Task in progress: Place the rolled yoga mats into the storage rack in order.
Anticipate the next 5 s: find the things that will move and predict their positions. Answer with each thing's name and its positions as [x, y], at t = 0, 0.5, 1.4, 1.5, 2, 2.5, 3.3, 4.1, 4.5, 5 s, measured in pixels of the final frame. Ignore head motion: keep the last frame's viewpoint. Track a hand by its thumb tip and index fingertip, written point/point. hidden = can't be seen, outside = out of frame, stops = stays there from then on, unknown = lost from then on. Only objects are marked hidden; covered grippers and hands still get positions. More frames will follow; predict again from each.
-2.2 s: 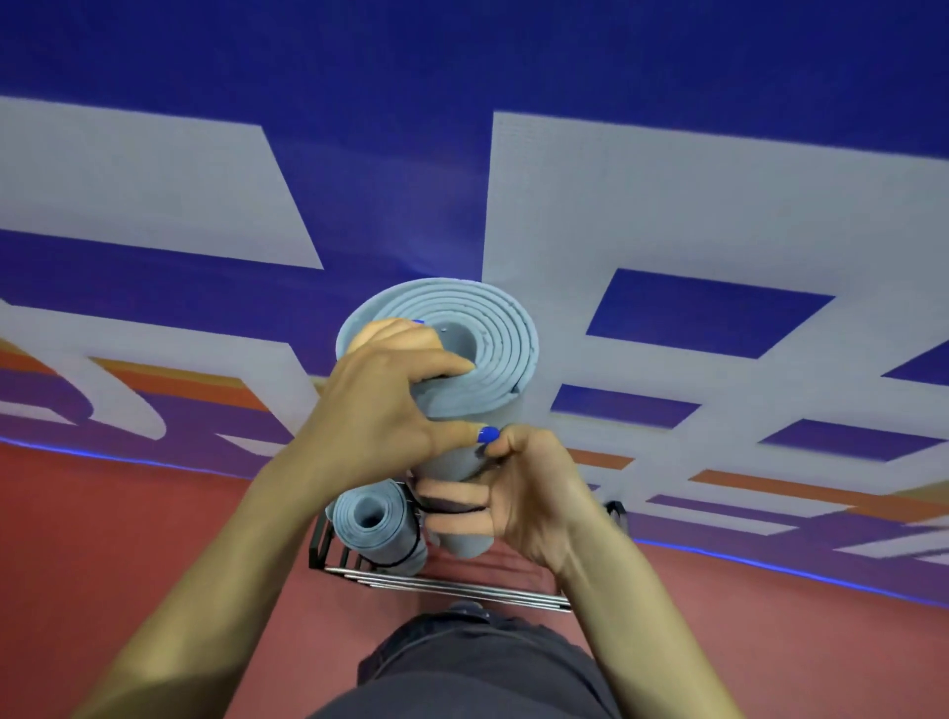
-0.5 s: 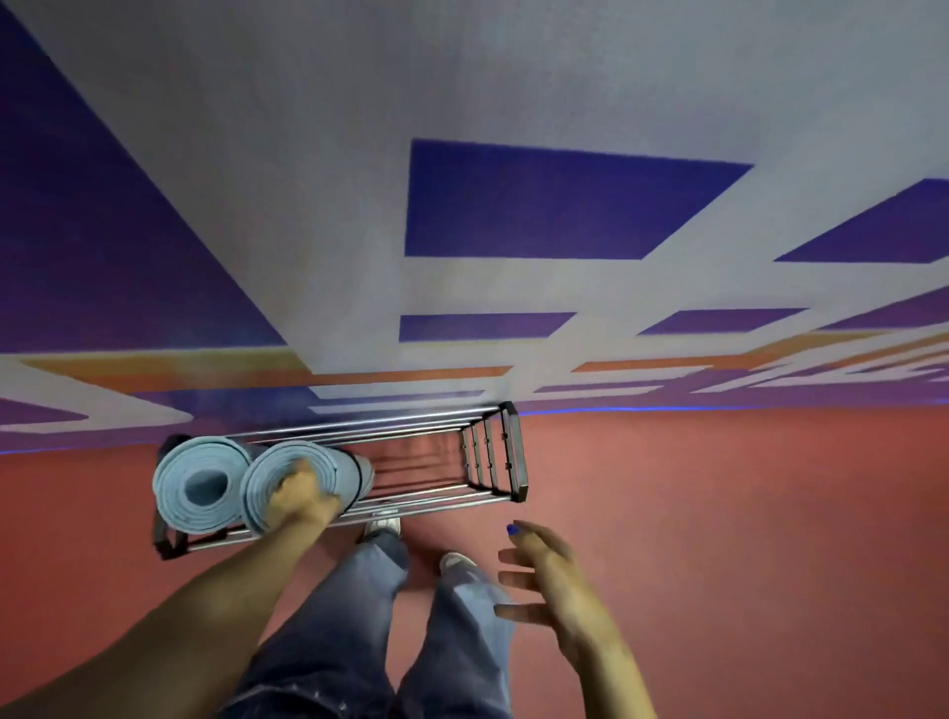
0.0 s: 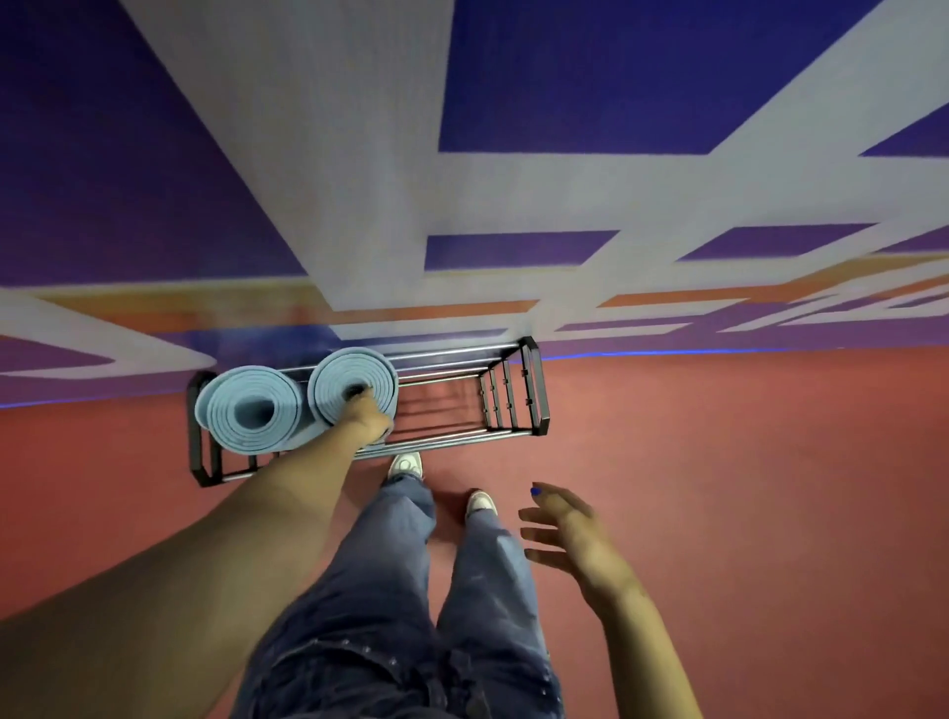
light blue rolled yoga mat: [353, 393] [360, 413] [364, 397] [365, 395] [356, 398] [358, 416] [451, 479] hidden hidden hidden
left hand: [391, 424]/[367, 389] [352, 447]/[357, 412] [352, 423]/[335, 379] [349, 425]/[339, 380] [340, 443]/[324, 415] [367, 471]/[353, 440] [581, 487]/[594, 489] outside outside outside
right hand: [535, 499]/[521, 488] [564, 536]/[559, 524] [517, 505]/[510, 492] [517, 504]/[509, 492] [504, 504]/[497, 490] [520, 507]/[512, 501] [711, 560]/[694, 547] outside outside outside

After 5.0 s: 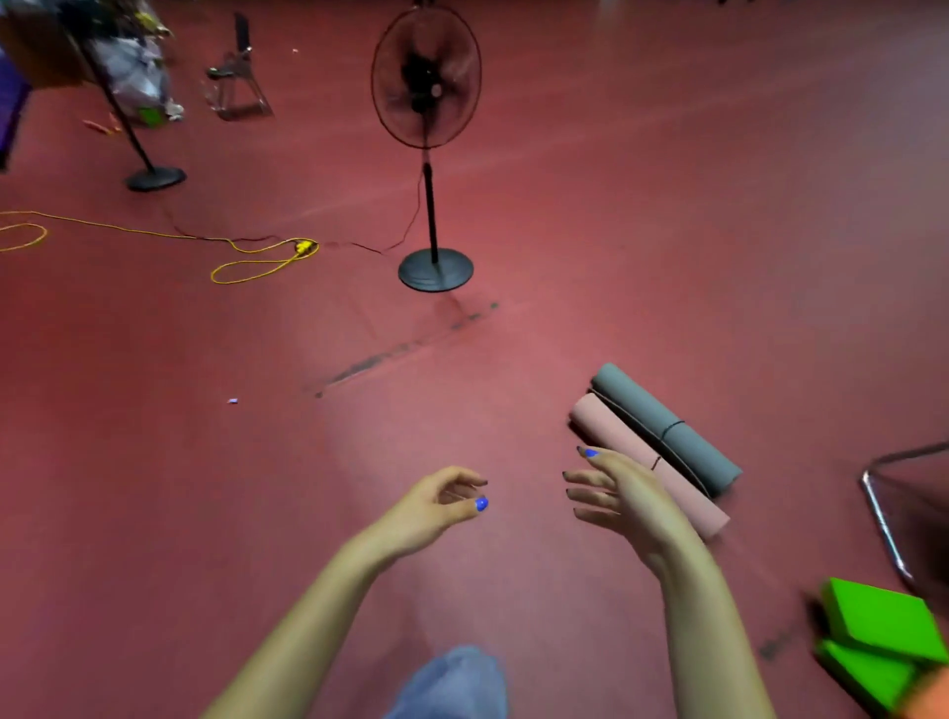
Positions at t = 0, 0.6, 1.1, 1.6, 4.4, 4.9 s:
pink rolled yoga mat: [652, 463] [652, 463] [652, 463] [652, 463] outside outside
left hand: [483, 507]/[487, 490] [654, 319]/[649, 312] [735, 348]/[711, 345] [712, 417]/[693, 425] unknown
right hand: [586, 453]/[576, 449] [741, 324]/[735, 325] [787, 325]/[785, 324] [751, 381]/[744, 391] outside unknown

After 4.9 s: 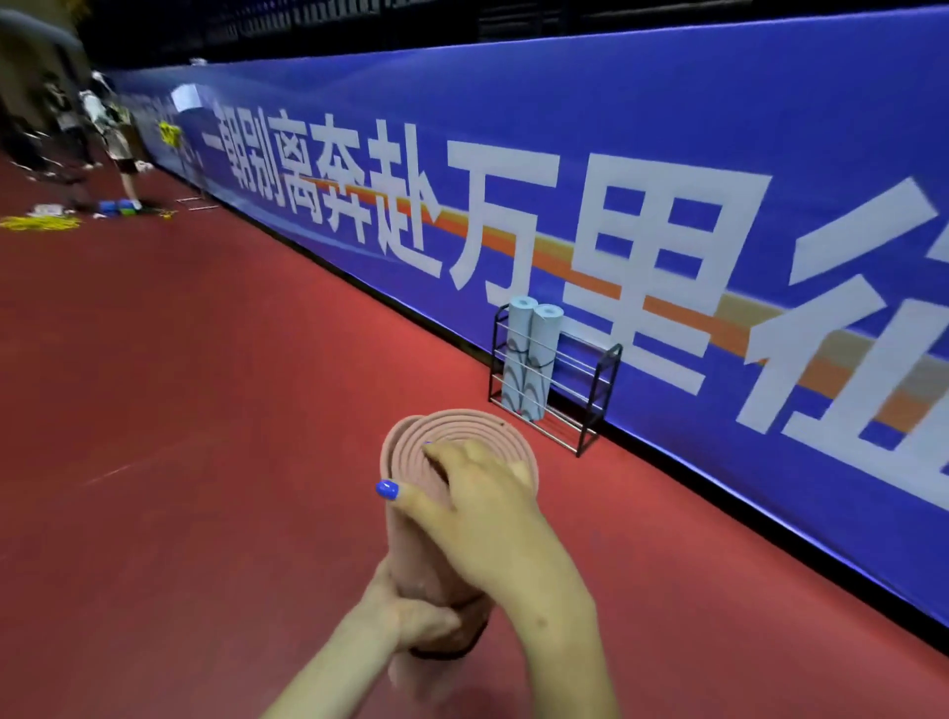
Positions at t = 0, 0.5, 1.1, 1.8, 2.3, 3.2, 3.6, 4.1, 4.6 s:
pink rolled yoga mat: [442, 549] [508, 321] [550, 245] [599, 246] [598, 296] [580, 322] stops
right hand: [391, 478]/[420, 439] [525, 289]/[516, 268] [560, 238]/[570, 235] [607, 239]/[619, 240] [603, 306]/[614, 308] [585, 326]/[592, 334] [579, 326]/[595, 336] [598, 327]/[592, 335] [578, 327]/[575, 332]

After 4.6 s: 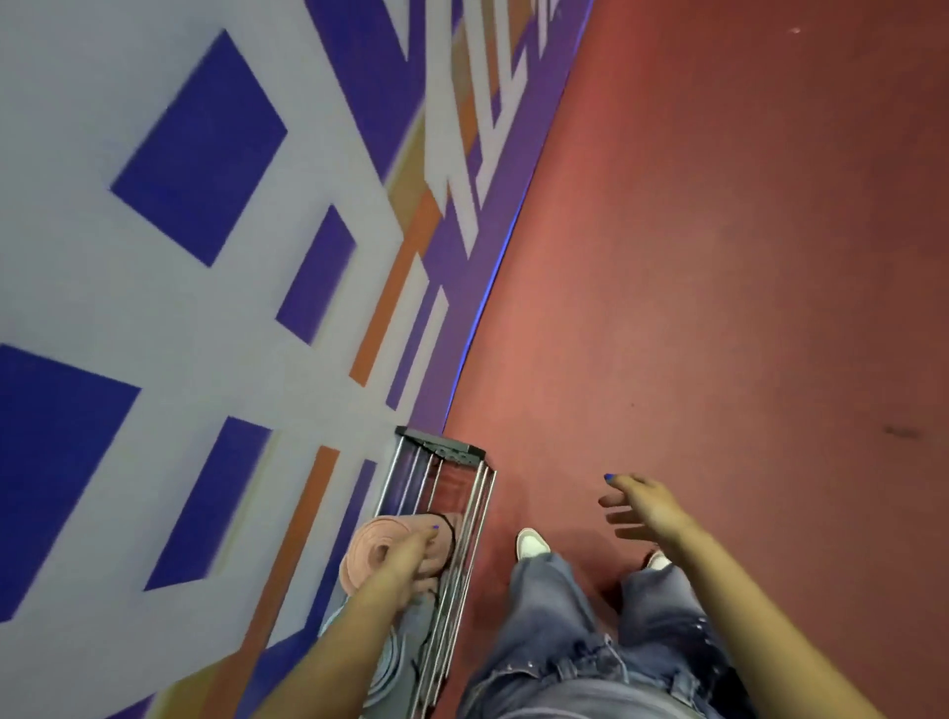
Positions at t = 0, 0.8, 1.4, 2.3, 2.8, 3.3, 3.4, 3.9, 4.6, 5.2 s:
left hand: [432, 533]/[446, 540] [840, 437]/[850, 437] outside outside outside outside outside outside outside outside
right hand: [607, 479]/[605, 486] outside outside outside outside outside outside outside outside outside

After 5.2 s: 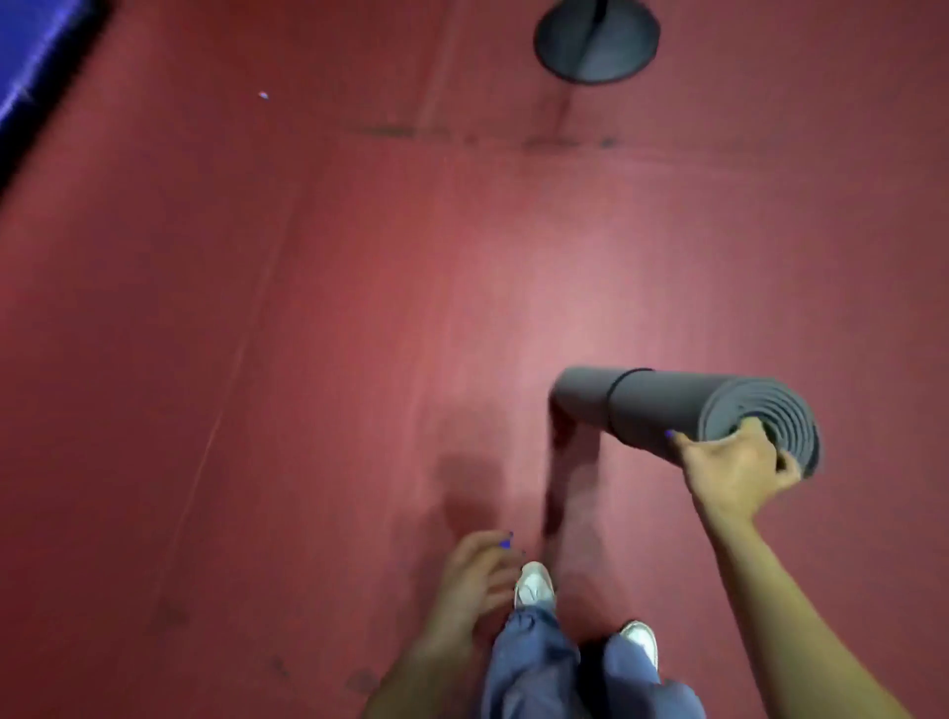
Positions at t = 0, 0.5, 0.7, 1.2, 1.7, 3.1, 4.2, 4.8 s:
gray rolled yoga mat: [675, 415] [375, 419] [46, 422] outside outside outside outside outside
left hand: [507, 557]/[514, 545] outside/[3, 540] unknown
right hand: [666, 434]/[722, 443] [347, 533]/[283, 422] [47, 564]/outside outside unknown

